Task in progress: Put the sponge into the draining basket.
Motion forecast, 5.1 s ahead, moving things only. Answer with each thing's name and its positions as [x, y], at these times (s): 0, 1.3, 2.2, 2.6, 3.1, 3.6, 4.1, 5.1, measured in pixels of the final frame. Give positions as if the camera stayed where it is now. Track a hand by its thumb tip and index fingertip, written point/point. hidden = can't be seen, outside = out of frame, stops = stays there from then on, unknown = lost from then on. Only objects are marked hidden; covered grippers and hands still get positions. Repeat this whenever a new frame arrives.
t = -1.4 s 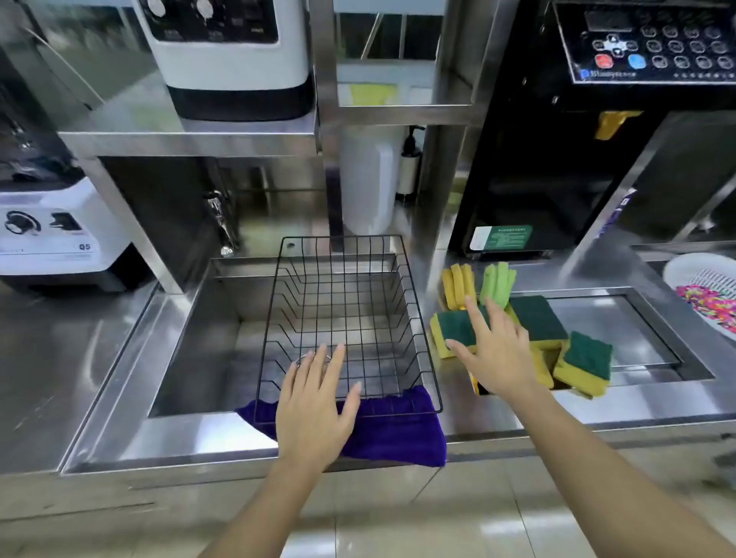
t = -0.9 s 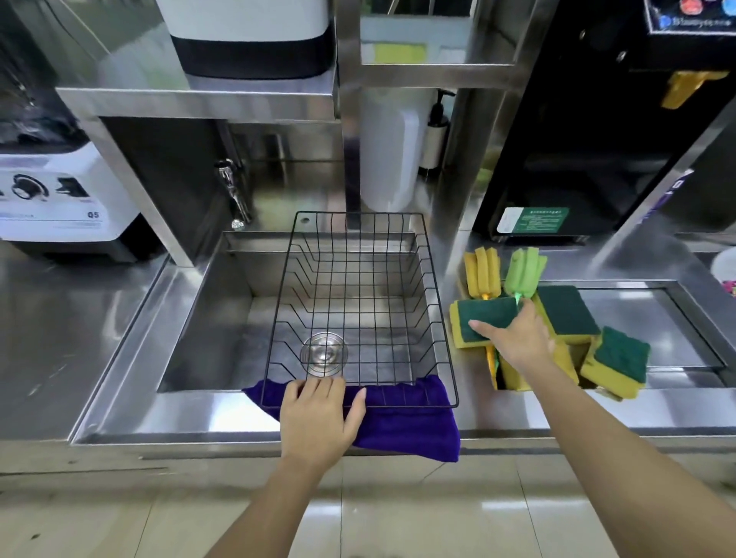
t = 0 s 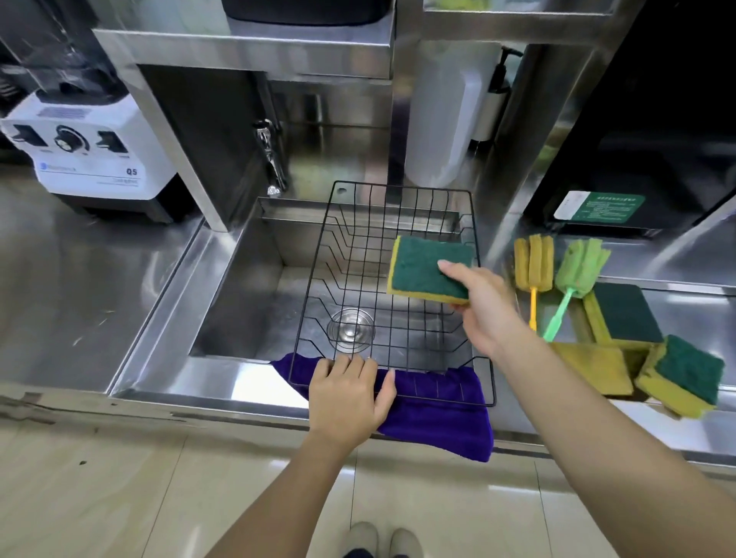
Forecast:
green and yellow sponge: [431, 270] [360, 340] stops
green and yellow sponge: [592, 368] [592, 368] [592, 318] [510, 247] [394, 257] [356, 285] [355, 292] [370, 301]
left hand: [386, 360]/[364, 374] [442, 382]/[412, 383] [450, 385]/[419, 385] [412, 364]/[383, 376] [382, 365]/[356, 372] [380, 365]/[356, 372] [380, 364]/[356, 373] [471, 382]/[436, 377]
right hand: [440, 262]/[442, 264] [477, 298]/[464, 289] [567, 326]/[611, 308] [497, 266]/[508, 244] [400, 261]/[404, 228] [378, 276]/[384, 261] [378, 287]/[381, 277] [461, 280]/[464, 271]

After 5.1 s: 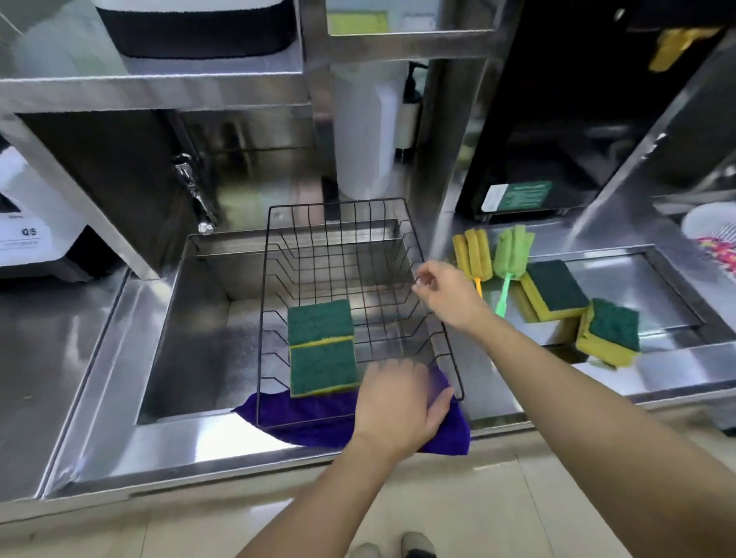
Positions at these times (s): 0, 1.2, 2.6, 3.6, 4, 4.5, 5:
green and yellow sponge: [609, 331] [556, 216] [339, 286] [322, 285] stops
dark green and yellow sponge: [553, 290] [553, 290] [553, 290] [544, 294] [561, 280] [458, 235] [346, 239]
left hand: [442, 382]/[410, 384] [428, 367]/[398, 383] [359, 372]/[342, 390] [417, 377]/[393, 388] [433, 378]/[407, 387] [373, 365]/[348, 379] [352, 370]/[335, 386]
right hand: [415, 284]/[416, 275] [537, 235]/[578, 221] [348, 288]/[354, 266] [549, 297]/[549, 265] [547, 305]/[566, 278] [436, 257]/[474, 234] [349, 266]/[364, 238]

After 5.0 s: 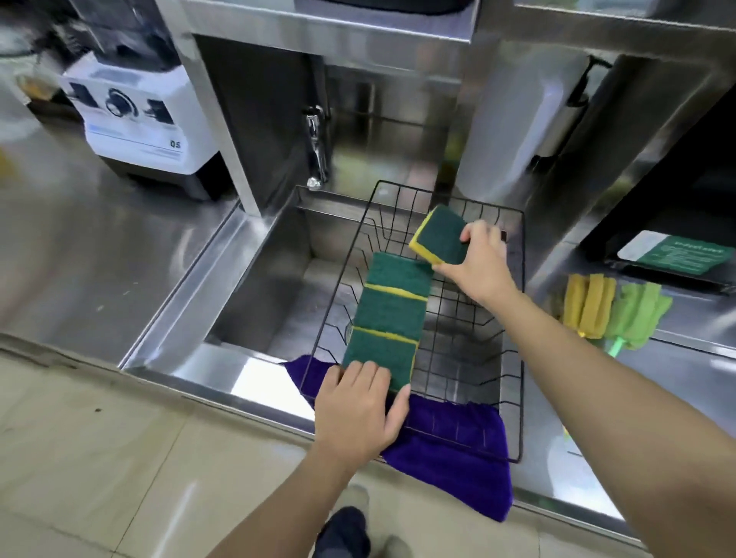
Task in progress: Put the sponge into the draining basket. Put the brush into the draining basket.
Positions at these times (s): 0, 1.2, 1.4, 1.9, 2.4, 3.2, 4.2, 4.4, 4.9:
dark green and yellow sponge: [440, 237] [411, 242] stops
yellow sponge brush: [584, 327] [584, 327] [584, 327] [582, 345] [600, 328] [454, 310] stops
green sponge brush: [621, 339] [621, 339] [621, 339] [621, 339] [621, 339] [621, 339] [626, 361] [622, 365] [586, 271]
left hand: [400, 375]/[378, 382] [392, 372]/[373, 383] [391, 371]/[370, 381] [470, 411]/[438, 409] [467, 409]/[432, 410] [446, 388]/[417, 395] [495, 417]/[462, 415] [496, 417]/[463, 414] [497, 413]/[469, 413]
right hand: [434, 266]/[460, 241] [426, 259]/[436, 230] [490, 258]/[503, 236] [572, 358]/[579, 362] [587, 348]/[584, 360] [446, 332]/[446, 340] [614, 355]/[630, 362] [590, 382]/[607, 388] [548, 290]/[555, 295]

